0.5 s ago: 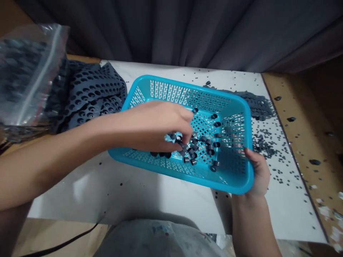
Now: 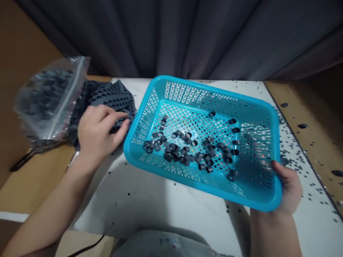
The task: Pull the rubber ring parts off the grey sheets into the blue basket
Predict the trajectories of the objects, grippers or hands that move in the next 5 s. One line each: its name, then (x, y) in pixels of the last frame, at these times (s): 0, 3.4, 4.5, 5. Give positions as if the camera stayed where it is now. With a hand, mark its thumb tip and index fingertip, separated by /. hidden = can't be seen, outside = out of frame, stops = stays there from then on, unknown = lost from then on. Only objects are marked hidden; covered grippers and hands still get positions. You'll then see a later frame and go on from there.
clear zip bag of rubber rings: (51, 100) (34, 112) (23, 112) (32, 107)
left hand: (125, 124)/(126, 115) (26, 93)/(28, 113) (37, 87)/(43, 105) (14, 77)/(25, 93)

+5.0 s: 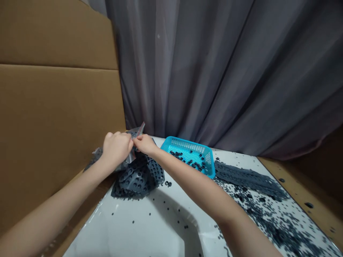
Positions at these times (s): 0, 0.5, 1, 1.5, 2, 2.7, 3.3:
blue plastic basket: (189, 157) (189, 157) (189, 157) (189, 157) (189, 157) (202, 147) (198, 176)
clear zip bag of rubber rings: (121, 151) (112, 154) (117, 151) (112, 144) (121, 150) stops
left hand: (132, 140)/(127, 145) (117, 124)/(112, 130) (112, 114)/(111, 122) (74, 107)/(74, 115) (111, 121)/(111, 115) (147, 180)/(155, 179) (169, 179)/(171, 169)
right hand: (132, 141)/(136, 146) (140, 141)/(143, 149) (141, 138)/(149, 144) (144, 117)/(145, 122) (211, 158)/(220, 161) (228, 152)/(235, 151) (238, 187)/(246, 186)

